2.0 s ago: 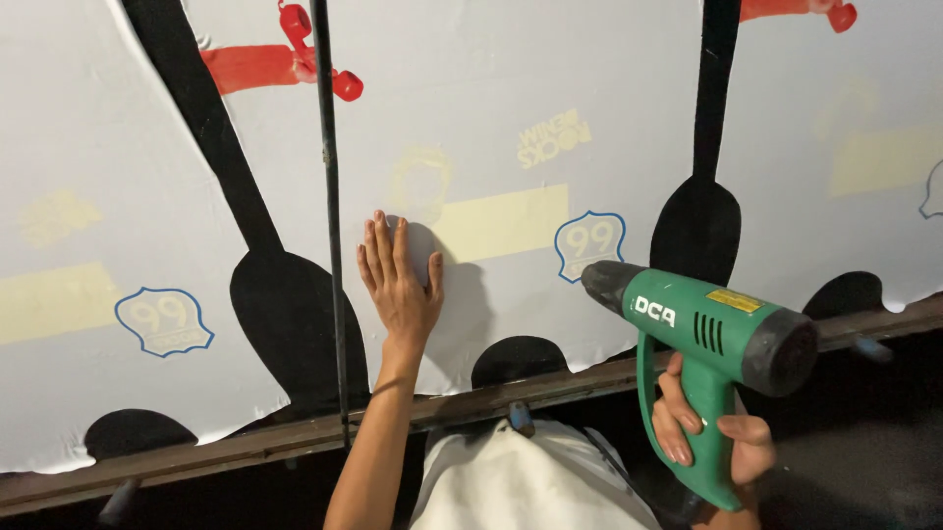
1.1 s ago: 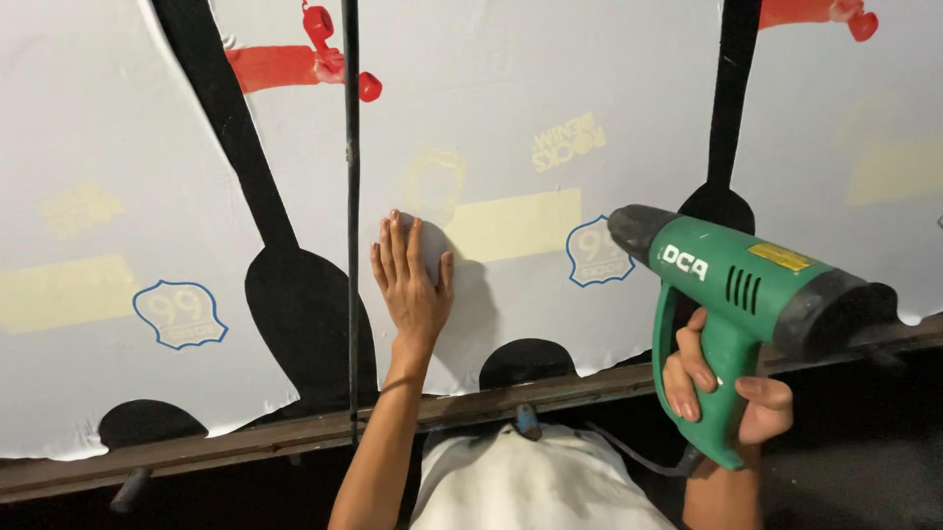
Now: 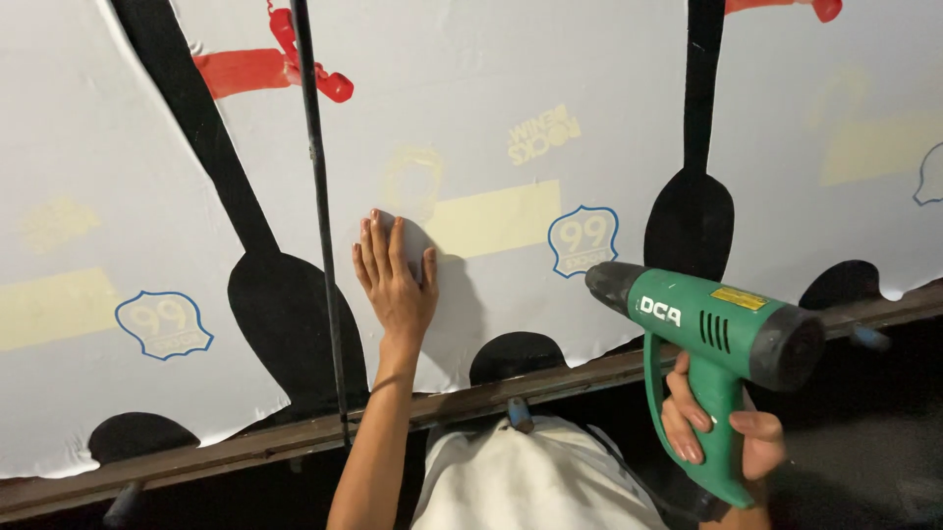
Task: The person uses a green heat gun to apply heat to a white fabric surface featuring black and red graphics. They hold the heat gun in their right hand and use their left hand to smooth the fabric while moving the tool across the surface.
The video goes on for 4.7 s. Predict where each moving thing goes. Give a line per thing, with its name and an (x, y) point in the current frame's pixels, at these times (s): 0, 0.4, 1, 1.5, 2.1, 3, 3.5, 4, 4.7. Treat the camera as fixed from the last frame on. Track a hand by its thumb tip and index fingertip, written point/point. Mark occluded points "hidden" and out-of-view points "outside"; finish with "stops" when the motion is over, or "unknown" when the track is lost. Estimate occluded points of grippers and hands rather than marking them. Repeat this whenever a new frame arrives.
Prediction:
green DCA heat gun: (710, 339) (735, 326) (747, 317) (738, 289) (735, 324) (693, 349) (684, 345) (704, 307) (685, 334)
right hand: (731, 417)/(680, 369) (747, 406)/(697, 362) (755, 398)/(708, 350) (750, 370)/(692, 319) (775, 402)/(704, 357) (742, 424)/(671, 378) (729, 421)/(662, 380) (732, 391)/(670, 339) (720, 409)/(656, 362)

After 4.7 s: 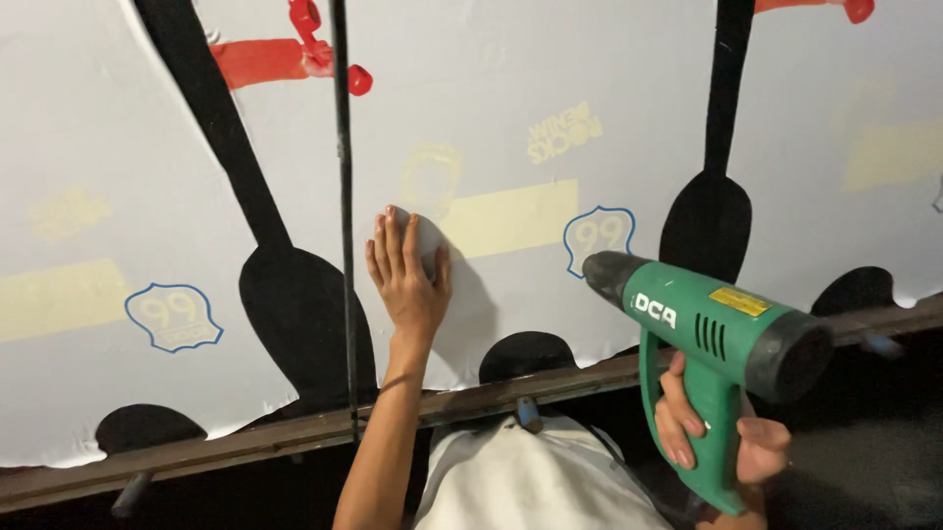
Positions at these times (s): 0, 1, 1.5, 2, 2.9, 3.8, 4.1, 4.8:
green DCA heat gun: (706, 344) (750, 313) (779, 340) (750, 348) (745, 300) (703, 267) (694, 275) (650, 355)
right hand: (741, 423)/(674, 373) (773, 396)/(707, 341) (808, 427)/(741, 375) (788, 434)/(713, 381) (767, 394)/(695, 335) (722, 359)/(658, 302) (716, 371)/(651, 316) (672, 446)/(618, 388)

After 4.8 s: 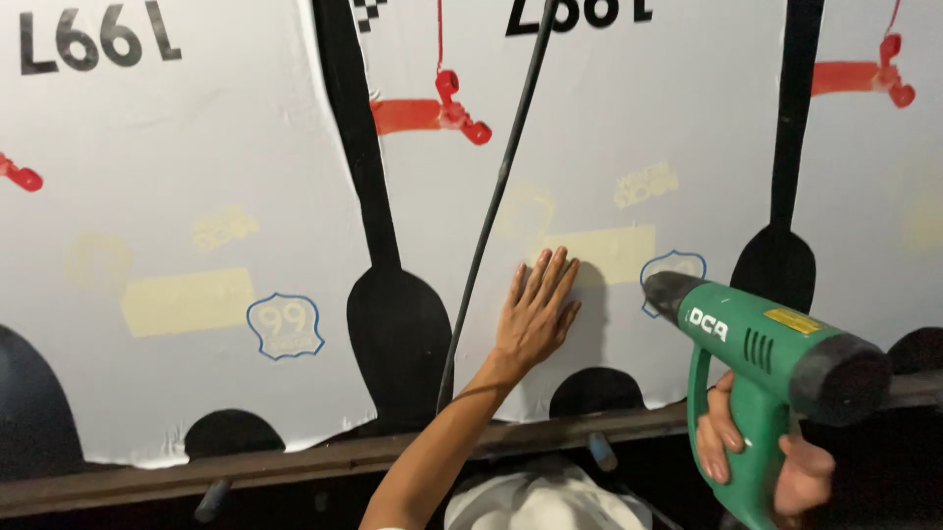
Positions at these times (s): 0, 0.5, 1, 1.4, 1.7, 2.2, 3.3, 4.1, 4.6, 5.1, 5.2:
green DCA heat gun: (753, 358) (789, 463) outside outside (849, 477) (786, 385) (744, 362) (777, 329) (782, 350) (769, 322) (757, 325)
left hand: (578, 301)/(576, 261) (580, 351)/(577, 312) (541, 451)/(542, 415) (540, 407)/(533, 375) (514, 350)/(492, 316) (492, 308)/(471, 276) (487, 306)/(466, 271) (476, 290)/(453, 257) stops
right hand: (782, 438)/(720, 390) outside/(754, 487) outside outside outside/(812, 508) (807, 466)/(757, 411) (772, 439)/(717, 390) (794, 408)/(742, 358) (805, 428)/(751, 380) (785, 401)/(731, 351) (777, 405)/(723, 352)

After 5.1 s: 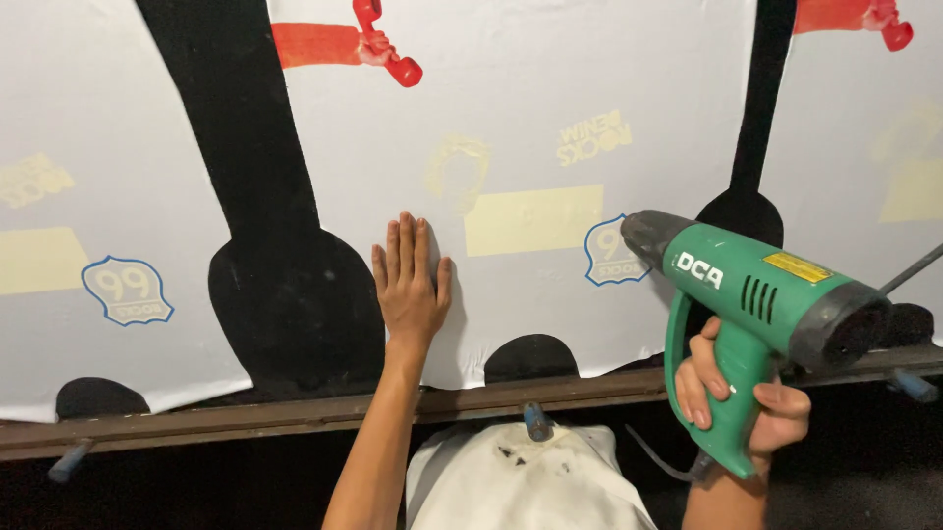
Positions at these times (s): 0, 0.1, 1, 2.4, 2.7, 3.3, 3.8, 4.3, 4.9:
green DCA heat gun: (751, 306) (738, 309) (707, 366) (782, 345) (777, 355) (794, 318) (776, 301) (779, 335) (732, 363)
right hand: (759, 392)/(707, 336) (750, 396)/(699, 337) (729, 444)/(678, 393) (791, 431)/(737, 369) (795, 440)/(738, 382) (802, 404)/(747, 343) (786, 388)/(727, 327) (798, 421)/(737, 361) (758, 446)/(698, 391)

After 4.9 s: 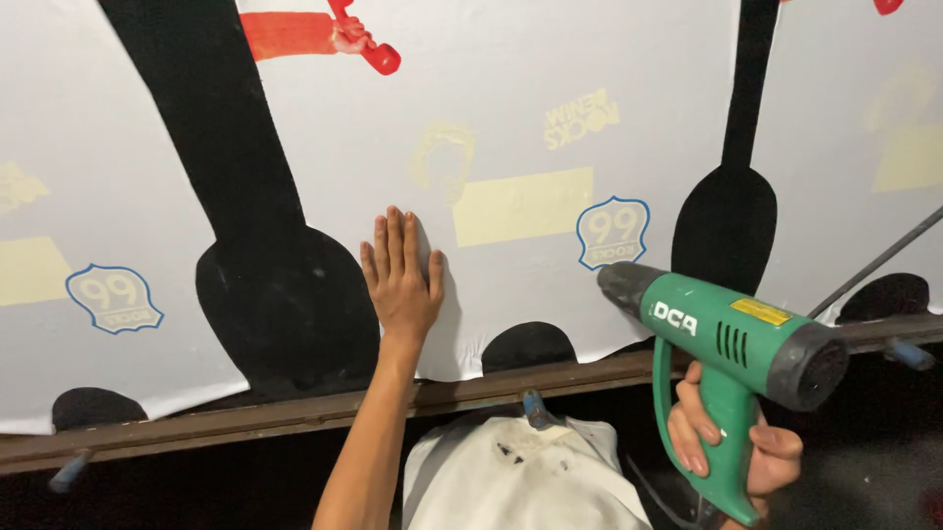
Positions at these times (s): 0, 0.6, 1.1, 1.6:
green DCA heat gun: (725, 350) (728, 312) (704, 293) (702, 255)
right hand: (753, 433)/(692, 380) (742, 400)/(687, 338) (720, 380)/(666, 326) (708, 345)/(654, 284)

